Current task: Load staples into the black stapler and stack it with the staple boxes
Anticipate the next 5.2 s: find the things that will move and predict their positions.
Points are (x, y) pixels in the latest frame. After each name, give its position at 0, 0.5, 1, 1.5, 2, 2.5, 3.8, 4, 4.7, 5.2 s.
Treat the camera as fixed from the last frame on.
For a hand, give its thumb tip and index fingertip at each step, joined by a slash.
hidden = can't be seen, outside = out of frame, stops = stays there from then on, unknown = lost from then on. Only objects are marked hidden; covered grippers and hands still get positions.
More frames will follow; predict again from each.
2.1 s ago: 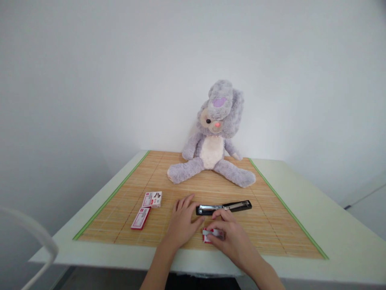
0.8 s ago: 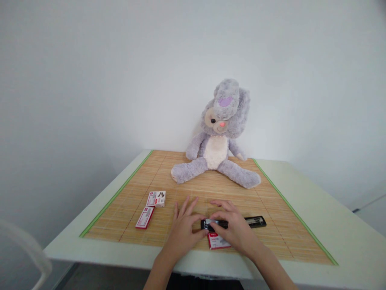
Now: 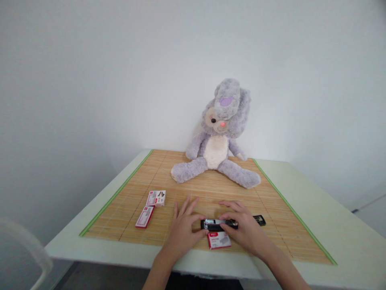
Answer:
black stapler: (230, 224) (230, 224) (229, 226) (232, 224) (231, 224) (227, 224) (212, 221) (215, 221) (228, 219) (230, 216)
red and white staple box: (220, 240) (220, 240) (220, 240) (220, 240) (220, 240) (220, 240) (220, 240) (220, 240) (219, 240) (206, 222)
left hand: (206, 233)/(207, 222) (205, 233)/(207, 221) (206, 233)/(207, 221) (206, 233)/(207, 221) (206, 232)/(207, 221) (206, 232)/(207, 221) (207, 233)/(207, 221) (207, 233)/(207, 221) (221, 256)/(216, 224) (209, 227)/(208, 218)
right hand: (223, 223)/(219, 222) (230, 227)/(228, 227) (219, 232)/(216, 228) (255, 225)/(253, 205) (255, 225)/(252, 217) (240, 218)/(240, 215) (212, 228)/(212, 226) (214, 227)/(211, 221) (228, 223)/(227, 217) (231, 219)/(231, 217)

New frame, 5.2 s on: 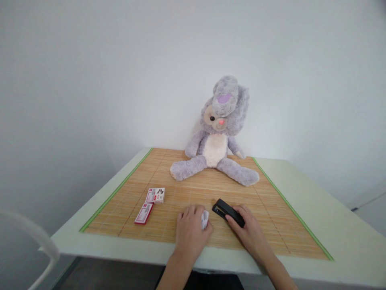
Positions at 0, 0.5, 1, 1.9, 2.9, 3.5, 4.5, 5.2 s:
black stapler: (228, 213) (231, 216) (226, 223) stops
red and white staple box: (204, 219) (193, 223) (200, 226) (215, 230) (215, 230) (215, 230) hidden hidden
staple box with red-bordered label: (151, 195) (151, 195) (151, 195) (151, 195) (151, 195) (151, 196) (214, 229) (216, 230)
left hand: (208, 224)/(207, 215) (198, 239)/(196, 214) (205, 245)/(202, 217) (224, 251)/(220, 221) (203, 228)/(199, 203) (155, 199)/(149, 192) (224, 249)/(215, 214) (219, 251)/(217, 226)
right hand: (229, 216)/(229, 214) (231, 222)/(232, 218) (231, 245)/(230, 227) (228, 244)/(228, 226) (230, 244)/(228, 224) (231, 245)/(230, 220) (229, 244)/(228, 224) (227, 247)/(229, 230)

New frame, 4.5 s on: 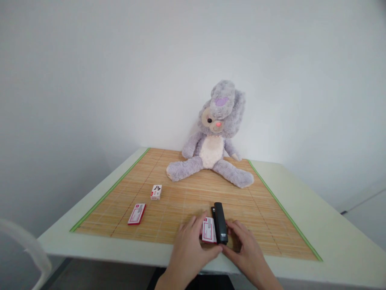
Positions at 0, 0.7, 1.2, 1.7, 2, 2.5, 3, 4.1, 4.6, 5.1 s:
staple box with red-bordered label: (137, 213) (137, 213) (137, 213) (137, 213) (137, 213) (137, 213) (136, 216) (212, 228) stops
left hand: (217, 250)/(209, 214) (213, 251)/(211, 227) (215, 252)/(214, 228) (215, 252)/(214, 227) (215, 251)/(213, 228) (197, 237)/(194, 203) (136, 226)/(136, 206) (214, 245)/(212, 221) (204, 231)/(200, 206) (152, 192)/(151, 192)

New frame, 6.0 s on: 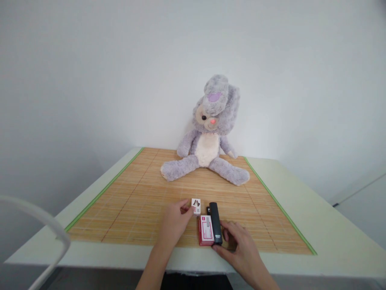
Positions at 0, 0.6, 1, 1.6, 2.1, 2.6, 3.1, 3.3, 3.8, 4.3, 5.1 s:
black stapler: (215, 223) (216, 223) (215, 223) (216, 223) (217, 223) (240, 221) (265, 217) (264, 214) (260, 212) stops
staple box with red-bordered label: (206, 229) (206, 229) (206, 229) (207, 230) (208, 229) (232, 227) (257, 221) (257, 218) (255, 216) stops
small white box with black picture: (196, 206) (202, 208) (202, 208) (204, 208) (205, 209) (226, 208) (249, 204) (248, 201) (247, 200) stops
left hand: (194, 206)/(193, 201) (202, 210)/(205, 207) (195, 215)/(196, 208) (201, 250)/(205, 210) (203, 249)/(205, 212) (230, 249)/(216, 201) (260, 242)/(243, 198) (260, 239)/(244, 197) (259, 233)/(246, 198) (259, 236)/(248, 206) (252, 230)/(246, 204)
right hand: (216, 245)/(217, 228) (216, 245)/(217, 228) (216, 245)/(216, 225) (215, 247)/(216, 230) (215, 246)/(219, 235) (240, 243)/(241, 234) (267, 236)/(266, 231) (265, 232)/(265, 227) (263, 230)/(263, 221) (265, 231)/(262, 214) (266, 231)/(263, 219)

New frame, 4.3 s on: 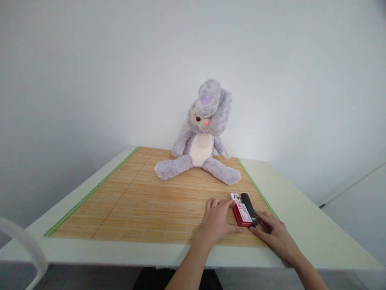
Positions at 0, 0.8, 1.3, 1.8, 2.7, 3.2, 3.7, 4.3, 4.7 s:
left hand: (246, 232)/(237, 204) (241, 227)/(235, 202) (234, 225)/(231, 205) (189, 209)/(183, 194) (188, 208)/(182, 192) (188, 208)/(182, 192) (188, 209)/(182, 192) (191, 210)/(182, 192) (192, 210)/(182, 192)
right hand: (253, 227)/(251, 212) (254, 228)/(252, 216) (262, 224)/(258, 211) (201, 213)/(202, 197) (197, 211)/(205, 195) unknown

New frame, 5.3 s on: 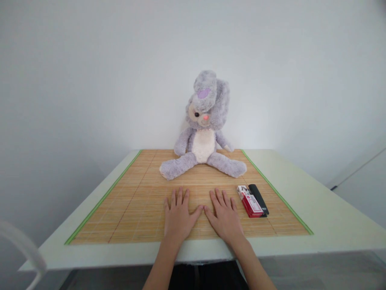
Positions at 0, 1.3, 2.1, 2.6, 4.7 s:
black stapler: (259, 200) (259, 200) (259, 200) (259, 200) (215, 199)
staple box with red-bordered label: (253, 205) (253, 205) (253, 205) (253, 205) (203, 208)
small white box with black picture: (243, 190) (243, 190) (243, 190) (243, 190) (204, 192)
left hand: (200, 206)/(189, 190) (199, 206)/(189, 190) (199, 206)/(189, 191) (199, 206)/(189, 191) (205, 216)/(202, 200)

